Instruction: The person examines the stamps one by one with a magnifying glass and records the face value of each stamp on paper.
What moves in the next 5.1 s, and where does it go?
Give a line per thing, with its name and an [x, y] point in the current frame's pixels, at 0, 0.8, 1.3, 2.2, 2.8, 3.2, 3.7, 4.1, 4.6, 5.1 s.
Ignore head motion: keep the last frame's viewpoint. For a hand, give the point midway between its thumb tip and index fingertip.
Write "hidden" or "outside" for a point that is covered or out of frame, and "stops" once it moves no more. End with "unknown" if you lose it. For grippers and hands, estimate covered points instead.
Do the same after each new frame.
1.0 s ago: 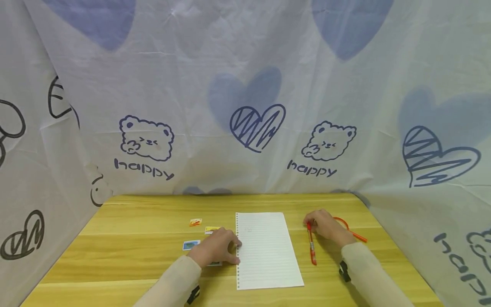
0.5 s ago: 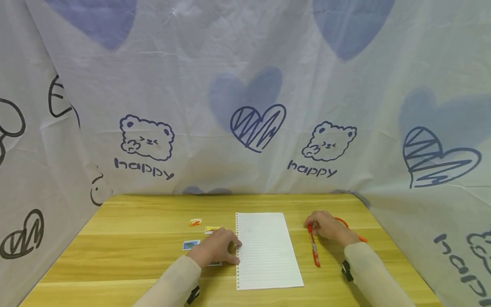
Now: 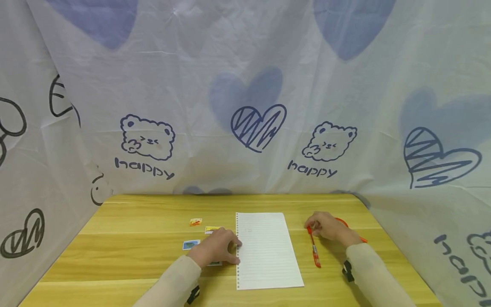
orange-red magnifying glass: [348, 228] [348, 228] [348, 228] [348, 228] [349, 230] [349, 231] [349, 231] [347, 231] [335, 224] [308, 220]
left hand: [240, 249] [235, 241] [219, 245] [210, 253] stops
right hand: [304, 226] [312, 212] [324, 218] [341, 222] [343, 226] [346, 229] [348, 231] [345, 230] [333, 225] [308, 221]

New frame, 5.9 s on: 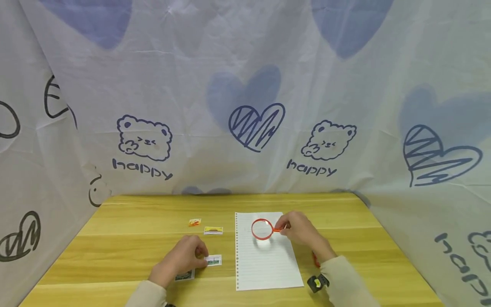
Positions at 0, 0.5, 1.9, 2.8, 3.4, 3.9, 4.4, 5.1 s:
orange-red magnifying glass: [273, 230] [261, 235] [242, 248] [235, 253] [235, 255] [234, 256] [233, 256] [238, 252]
right hand: [276, 227] [264, 231] [247, 242] [240, 248] [239, 249] [239, 249] [238, 249] [243, 246]

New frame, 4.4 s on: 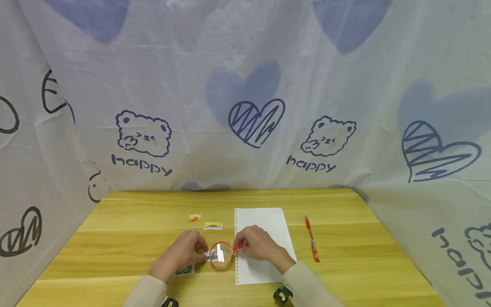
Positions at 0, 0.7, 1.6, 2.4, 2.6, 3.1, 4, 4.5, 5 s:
orange-red magnifying glass: [232, 252] [238, 247] [289, 229] [328, 223] [332, 224] [345, 227] [353, 234] stops
left hand: [208, 251] [208, 251] [209, 250] [208, 251] [208, 251] [209, 251] [209, 251] [209, 251] [223, 238]
right hand: [238, 245] [243, 241] [292, 226] [326, 222] [331, 224] [343, 226] [351, 232] [352, 233] [338, 218]

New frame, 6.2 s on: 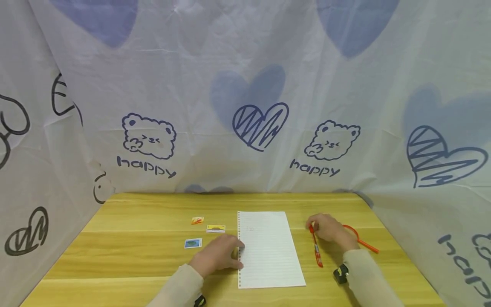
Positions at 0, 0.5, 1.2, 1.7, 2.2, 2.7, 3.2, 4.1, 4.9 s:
red pen: [316, 245] [313, 245] [308, 219] [304, 198] [299, 204] [291, 206] [286, 210] [279, 213] [278, 212]
right hand: [308, 226] [308, 227] [304, 216] [297, 209] [287, 211] [275, 213] [270, 216] [262, 220] [261, 219]

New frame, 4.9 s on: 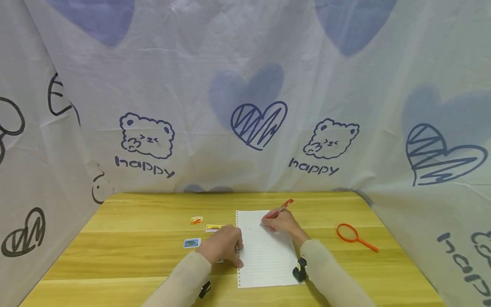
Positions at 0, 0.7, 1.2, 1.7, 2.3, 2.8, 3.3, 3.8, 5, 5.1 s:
red pen: [277, 211] [278, 211] [278, 212] [280, 210] [289, 223] [299, 233] [311, 239] [315, 244] stops
right hand: [260, 218] [262, 218] [262, 219] [265, 216] [281, 214] [293, 218] [304, 222] stops

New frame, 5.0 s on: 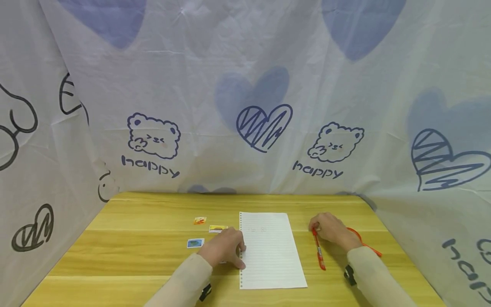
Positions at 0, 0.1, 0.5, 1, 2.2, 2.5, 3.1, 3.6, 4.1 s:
left hand: [243, 254] [243, 254] [243, 254] [225, 234] [193, 236] stops
right hand: [309, 227] [309, 226] [309, 225] [315, 222] [340, 229] [345, 231] [349, 234] [357, 238] [357, 241]

